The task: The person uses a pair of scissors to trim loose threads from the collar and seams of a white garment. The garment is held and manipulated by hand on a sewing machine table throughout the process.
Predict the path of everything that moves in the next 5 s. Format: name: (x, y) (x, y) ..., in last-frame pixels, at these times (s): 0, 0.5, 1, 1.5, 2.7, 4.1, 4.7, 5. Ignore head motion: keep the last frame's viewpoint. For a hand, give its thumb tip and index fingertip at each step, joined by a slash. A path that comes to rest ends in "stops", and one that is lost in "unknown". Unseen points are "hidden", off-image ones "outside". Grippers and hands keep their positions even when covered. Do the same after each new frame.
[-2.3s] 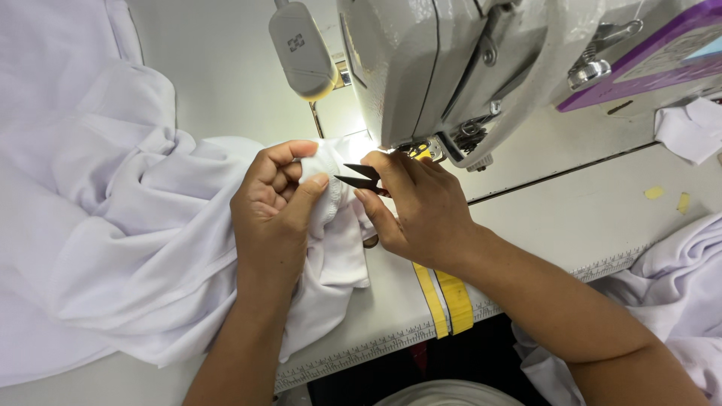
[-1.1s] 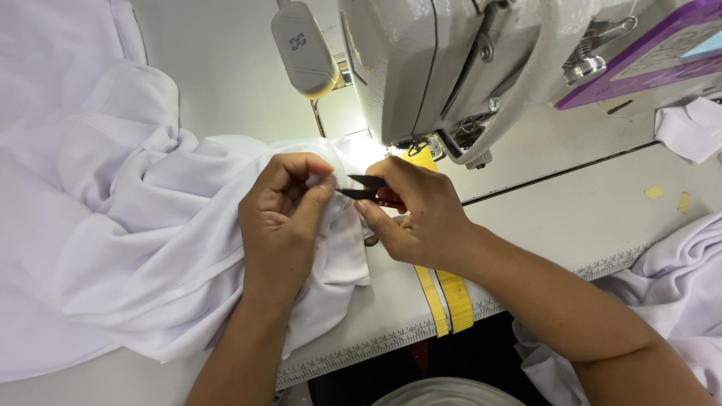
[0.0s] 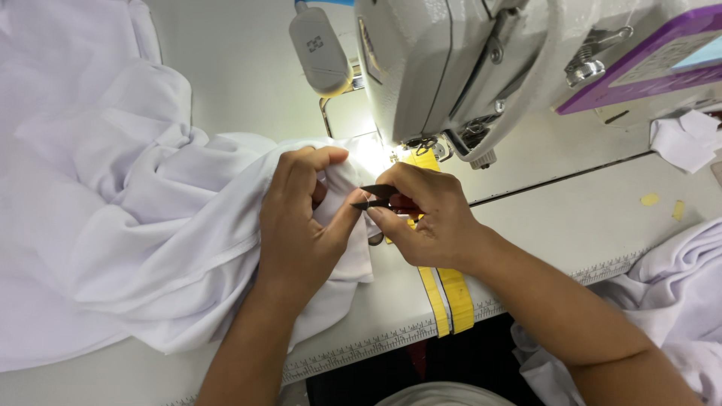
white T-shirt: (197, 226) (208, 219) (209, 219) (209, 220) (211, 219) (209, 222) stops
black and red thread snips: (393, 201) (399, 195) (393, 195) (392, 189) (392, 184) (406, 181) (399, 190) (401, 188)
left hand: (365, 186)/(341, 152) (364, 200)/(339, 145) (375, 204)/(349, 147) (349, 188)/(339, 145) (345, 191)/(347, 156) (362, 194)/(360, 155) (359, 187)/(352, 167) (351, 189)/(349, 159)
right hand: (375, 207)/(377, 203) (378, 202)/(391, 188) (378, 204)/(386, 186) (381, 197)/(391, 186) (374, 188)/(394, 175) (380, 184)/(375, 192) (370, 190)/(377, 200) (371, 187)/(376, 198)

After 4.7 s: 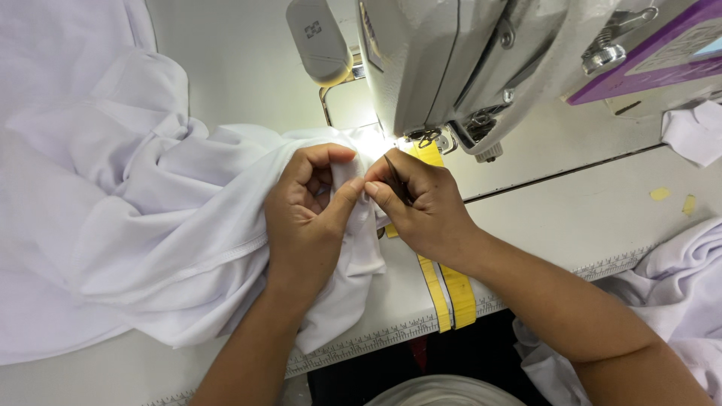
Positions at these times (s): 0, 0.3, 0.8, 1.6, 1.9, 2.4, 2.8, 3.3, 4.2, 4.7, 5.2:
black and red thread snips: (399, 184) (400, 182) (403, 183) (409, 194) (407, 224) (391, 182) (394, 178) (388, 177) (391, 178) (391, 181) (396, 175)
left hand: (357, 181)/(350, 160) (349, 183)/(348, 152) (352, 183)/(340, 147) (357, 190)/(354, 146) (340, 178)/(329, 128) (339, 179)/(323, 124) (340, 173)/(329, 141) (340, 177)/(327, 142) (338, 173)/(317, 133) (343, 177)/(329, 136) (340, 174)/(327, 154)
right hand: (369, 184)/(376, 194) (370, 181)/(376, 192) (366, 193)/(377, 177) (386, 176)/(386, 183) (379, 202)/(381, 210) (366, 194)/(377, 171) (374, 185)/(380, 171) (371, 184)/(377, 160) (373, 179)/(384, 162) (371, 185)/(382, 171) (370, 185)/(378, 182)

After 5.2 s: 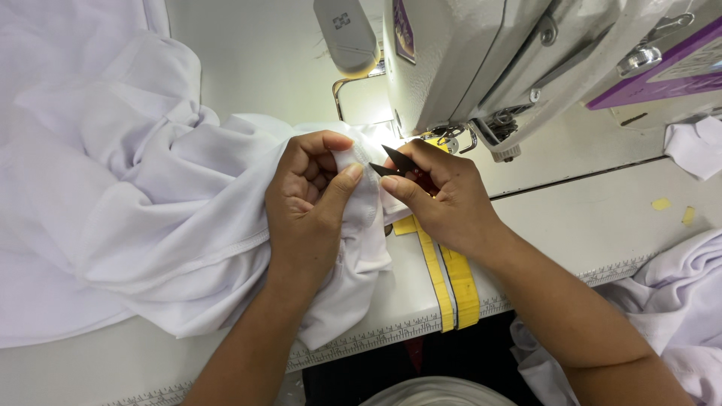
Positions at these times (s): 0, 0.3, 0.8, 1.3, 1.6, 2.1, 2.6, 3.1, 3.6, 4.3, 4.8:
white T-shirt: (210, 206) (210, 207) (212, 206) (212, 206) (212, 207) (213, 208) (213, 206) (212, 206) (212, 205) (187, 206) (148, 383)
black and red thread snips: (410, 173) (416, 179) (413, 176) (412, 174) (408, 180) (425, 183) (423, 188) (422, 193) (399, 177) (411, 158) (446, 294)
left hand: (357, 168)/(346, 147) (357, 164)/(349, 160) (361, 174)/(360, 159) (360, 177)/(358, 158) (356, 169)/(351, 151) (368, 181)/(372, 161) (361, 174)/(354, 145) (369, 184)/(373, 159) (350, 167)/(343, 135) (331, 170)/(330, 126) (213, 392)/(207, 361)
right hand: (384, 181)/(391, 179) (384, 189)/(390, 179) (383, 175)/(389, 188) (385, 175)/(386, 185) (382, 190)/(386, 167) (396, 172)/(405, 184) (393, 186)/(401, 180) (403, 175)/(406, 182) (379, 185)/(389, 171) (391, 174)/(392, 169) (407, 285)/(378, 275)

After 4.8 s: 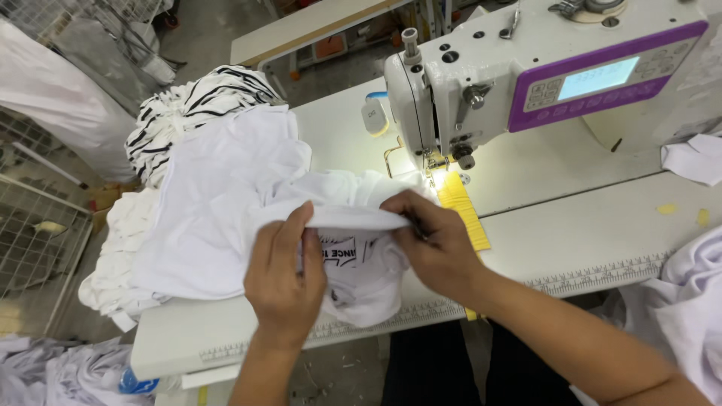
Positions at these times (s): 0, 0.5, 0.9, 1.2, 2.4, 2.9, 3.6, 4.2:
white T-shirt: (288, 226) (289, 250) (308, 249) (310, 247) (277, 208) (297, 216) (300, 210) (302, 208)
black and red thread snips: (417, 228) (479, 192) (412, 274) (486, 210) (431, 233) (428, 201) stops
left hand: (307, 226)/(306, 202) (300, 236)/(314, 262) (310, 242)/(324, 271) (321, 266)/(329, 297) (373, 182)/(378, 169) (395, 197)/(397, 177) stops
right hand: (399, 226)/(378, 212) (436, 209)/(426, 221) (394, 267)/(394, 260) (447, 208)/(446, 198) (418, 245)/(417, 221) (411, 195)/(410, 196) (413, 195)/(417, 207) (409, 208)/(416, 192)

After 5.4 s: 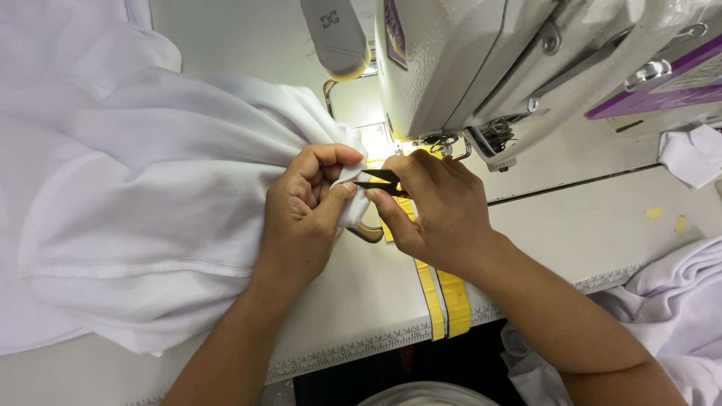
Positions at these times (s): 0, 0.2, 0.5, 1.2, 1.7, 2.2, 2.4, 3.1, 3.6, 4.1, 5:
black and red thread snips: (396, 184) (395, 206) (395, 217) (399, 181) (401, 180) (399, 183) (401, 181) (403, 211) (408, 217) (402, 219) (392, 187)
left hand: (356, 180)/(362, 157) (343, 169)/(347, 148) (362, 181)/(368, 158) (348, 171)/(340, 144) (348, 173)/(342, 146) (350, 176)/(351, 148) (353, 175)/(355, 146) (357, 179)/(360, 149) (353, 175)/(354, 144) (362, 184)/(365, 153) (340, 171)/(332, 146)
right hand: (372, 194)/(380, 175) (362, 216)/(369, 187) (375, 192)/(370, 190) (375, 189)/(382, 166) (375, 188)/(388, 166) (380, 190)/(387, 173) (378, 189)/(387, 173) (378, 190)/(375, 179) (383, 190)/(382, 183) (389, 223)/(397, 221) (377, 193)/(373, 180)

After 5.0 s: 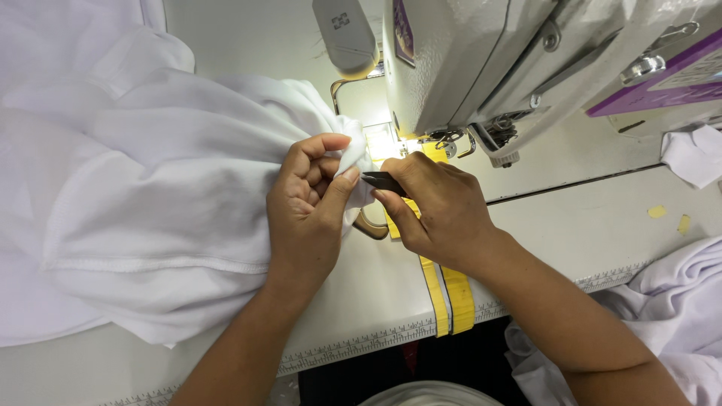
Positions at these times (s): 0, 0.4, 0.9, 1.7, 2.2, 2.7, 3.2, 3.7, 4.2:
black and red thread snips: (397, 184) (415, 190) (416, 186) (398, 180) (422, 182) (419, 175) (411, 181) stops
left hand: (347, 168)/(339, 144) (352, 168)/(353, 151) (361, 170)/(362, 163) (358, 171)/(365, 150) (364, 174)/(365, 142) (369, 181)/(369, 143) (367, 178)/(364, 148) stops
right hand: (383, 190)/(378, 177) (378, 188)/(380, 178) (385, 178)/(387, 198) (386, 185)/(385, 173) (387, 173)/(382, 176) (389, 174)/(392, 176) (384, 191)/(399, 167) (387, 192)/(404, 174) (386, 191)/(400, 176)

